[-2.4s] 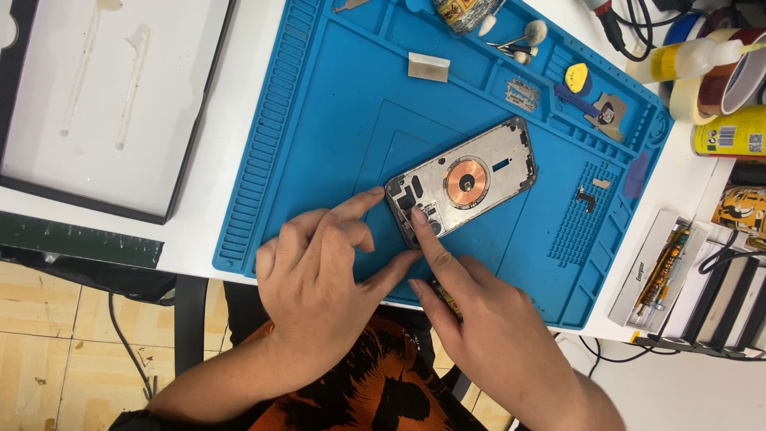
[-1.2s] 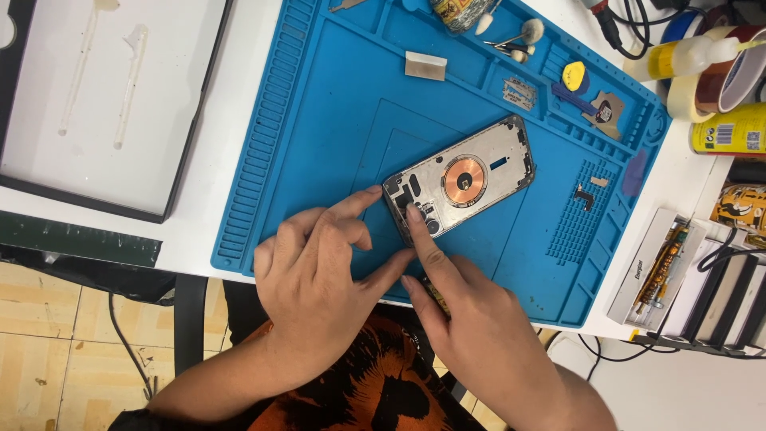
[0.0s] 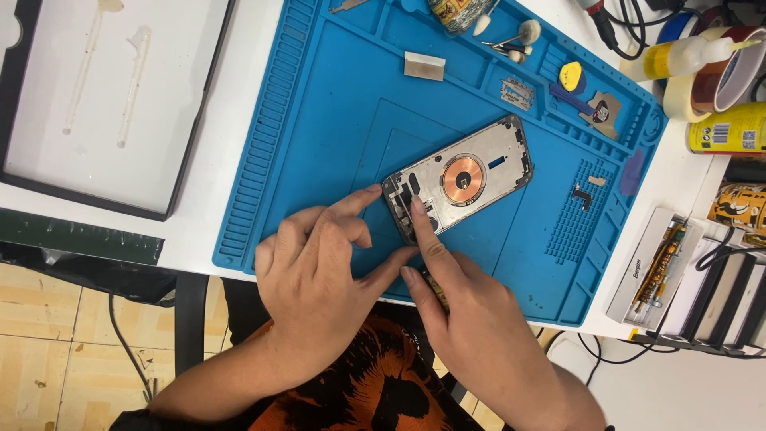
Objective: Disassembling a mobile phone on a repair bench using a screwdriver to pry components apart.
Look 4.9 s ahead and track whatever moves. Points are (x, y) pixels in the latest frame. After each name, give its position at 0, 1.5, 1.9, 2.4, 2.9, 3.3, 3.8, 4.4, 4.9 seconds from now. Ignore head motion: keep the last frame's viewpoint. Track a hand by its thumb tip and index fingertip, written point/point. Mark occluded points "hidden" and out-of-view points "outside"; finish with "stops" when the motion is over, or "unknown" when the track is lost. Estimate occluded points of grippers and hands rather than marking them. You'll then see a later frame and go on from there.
screwdriver with black and yellow handle: (425, 266) (425, 268) (425, 269) (428, 276) (425, 268) (428, 272) (479, 387) (450, 399) (436, 390)
left hand: (413, 229)/(358, 244) (412, 230)/(358, 246) (412, 229)/(357, 248) (410, 228)/(357, 245) (412, 229)/(358, 248) (416, 234)/(359, 252) (414, 356)/(419, 320) (399, 364)/(404, 343) (379, 364)/(393, 345)
right hand: (405, 283)/(415, 203) (405, 288)/(412, 205) (404, 288)/(411, 204) (405, 295)/(409, 209) (404, 287)/(413, 204) (405, 287)/(415, 202) (466, 415)/(439, 314) (440, 424)/(412, 350) (434, 418)/(388, 346)

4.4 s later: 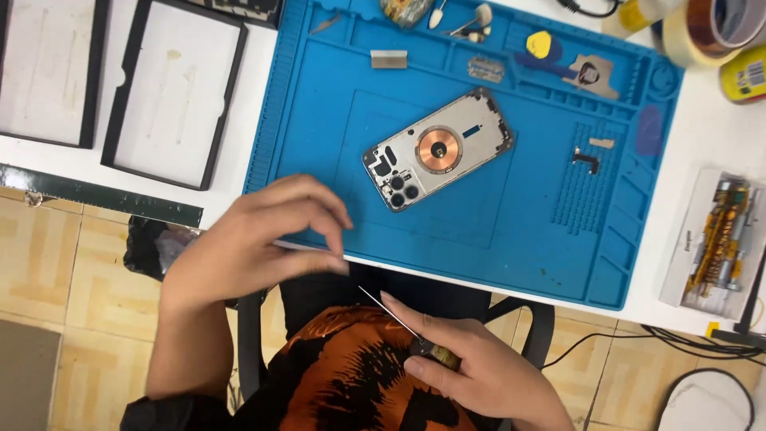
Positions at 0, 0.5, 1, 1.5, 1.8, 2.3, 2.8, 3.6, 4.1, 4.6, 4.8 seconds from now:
screwdriver with black and yellow handle: (418, 339) (402, 328) (398, 340) (398, 357) (382, 380) (421, 298) (404, 268) (400, 258) (400, 266) (393, 261) (391, 259)
left hand: (336, 272)/(342, 257) (322, 274)/(334, 259) (338, 295)/(344, 288) (322, 373)/(316, 356) (296, 403)/(307, 384) (224, 310)/(237, 287) (358, 215)/(351, 206) (366, 186)/(369, 181) (370, 190)/(378, 178) (359, 186)/(371, 181) (359, 196)/(367, 189)
right hand: (406, 361)/(382, 292) (396, 350)/(361, 289) (390, 358)/(351, 302) (404, 374)/(350, 345) (392, 409)/(333, 361) (409, 316)/(397, 251) (391, 292)/(388, 227) (379, 273)/(386, 224) (389, 292)/(385, 247) (378, 278)/(382, 252) (378, 276)/(381, 239)

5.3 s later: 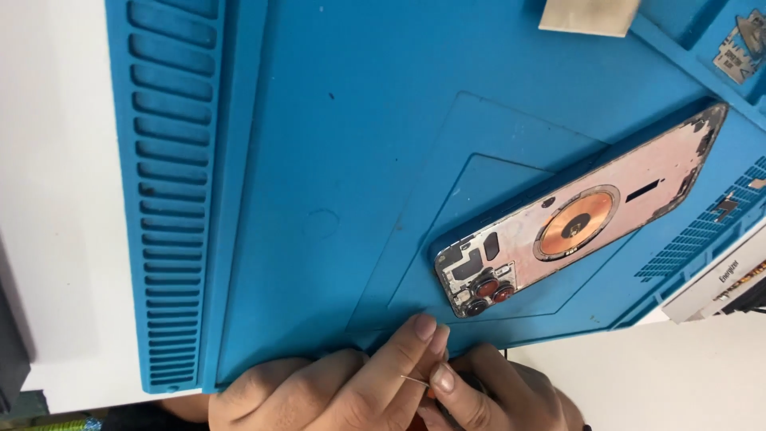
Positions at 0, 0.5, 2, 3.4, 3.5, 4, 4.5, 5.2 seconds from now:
screwdriver with black and yellow handle: (450, 391) (444, 392) (484, 426) outside outside (475, 406) (475, 397) (475, 396)
left hand: (442, 368)/(433, 336) (439, 402)/(427, 345) outside outside outside (473, 413)/(472, 405) (473, 395)/(467, 375) (477, 396)/(471, 378)
right hand: (421, 390)/(439, 363) (421, 380)/(437, 347) (449, 430)/(479, 357) outside/(492, 370) outside/(491, 368) (438, 405)/(472, 343) (439, 393)/(468, 330) (439, 394)/(465, 324)

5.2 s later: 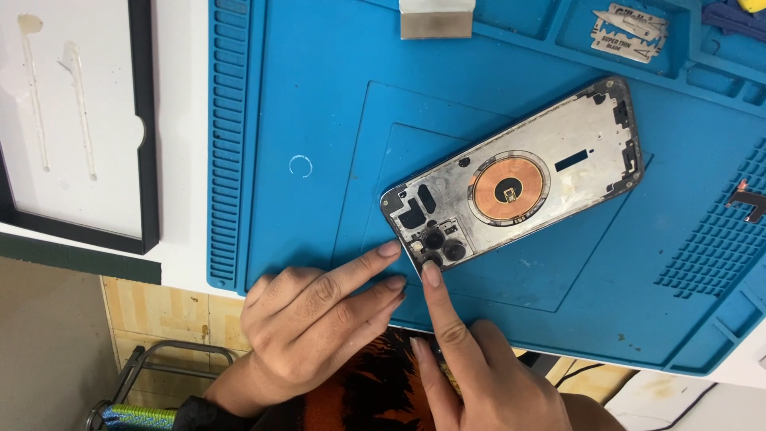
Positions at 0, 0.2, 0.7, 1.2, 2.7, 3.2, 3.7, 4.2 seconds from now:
screwdriver with black and yellow handle: (439, 346) (439, 345) (432, 343) (430, 349) (424, 354) (431, 356) (433, 357) (427, 356)
left hand: (397, 292)/(395, 280) (394, 292)/(393, 280) (393, 296)/(388, 290) (389, 306)/(385, 298) (383, 320)/(374, 320) (382, 320)/(376, 313) stops
right hand: (414, 347)/(428, 276) (413, 348)/(429, 272) (404, 350)/(421, 269) (403, 354)/(420, 273) (394, 364)/(416, 271) stops

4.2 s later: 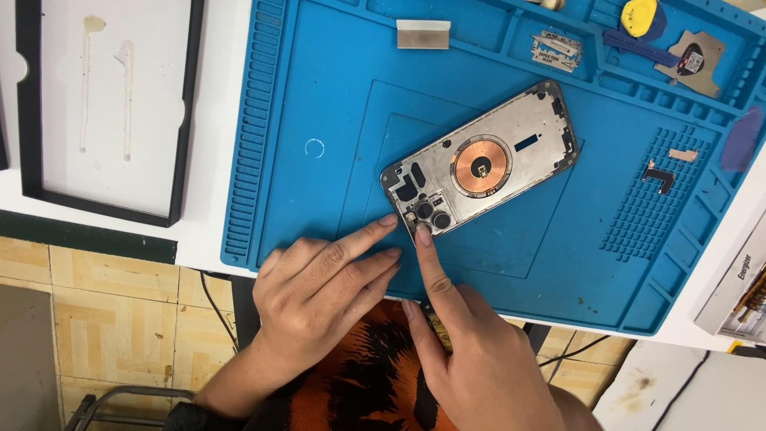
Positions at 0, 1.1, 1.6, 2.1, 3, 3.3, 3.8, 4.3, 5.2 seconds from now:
screwdriver with black and yellow handle: (429, 304) (419, 295) (418, 286) (420, 280) (450, 383) (474, 392) (469, 350) (461, 341) (453, 336)
left hand: (396, 258)/(391, 252) (392, 259)/(385, 255) (393, 259)/(385, 255) (392, 260)/(387, 256) (380, 379)/(382, 366) (413, 369)/(422, 351) (439, 289)/(394, 275) (397, 285)/(365, 272) (400, 247)/(358, 232)
right hand: (402, 320)/(421, 237) (394, 305)/(407, 222) (394, 298)/(405, 211) (397, 291)/(411, 202) (428, 401)/(406, 317) (456, 407)/(446, 343) (441, 364)/(451, 284) (433, 355)/(443, 270) (428, 350)/(441, 268)

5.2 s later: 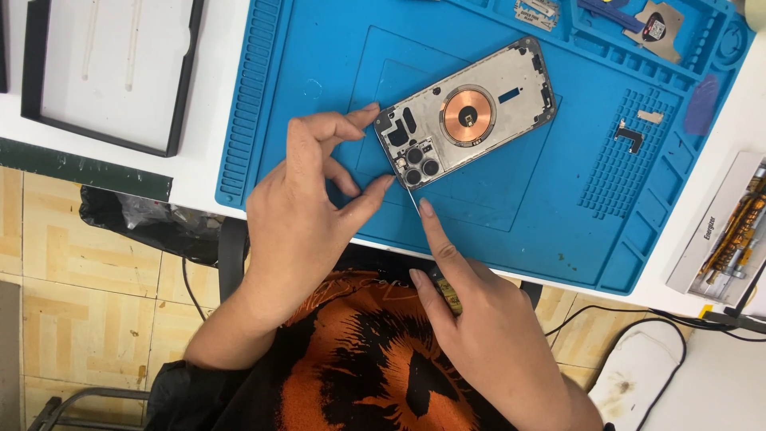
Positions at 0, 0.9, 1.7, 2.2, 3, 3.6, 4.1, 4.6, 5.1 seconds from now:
screwdriver with black and yellow handle: (437, 268) (435, 268) (429, 263) (424, 262) (423, 257) (422, 253) (419, 249) stops
right hand: (412, 285)/(426, 203) (411, 283)/(423, 203) (405, 279)/(420, 201) (401, 275)/(420, 197) (397, 272)/(416, 193) (396, 268)/(417, 187) (393, 265)/(414, 182) stops

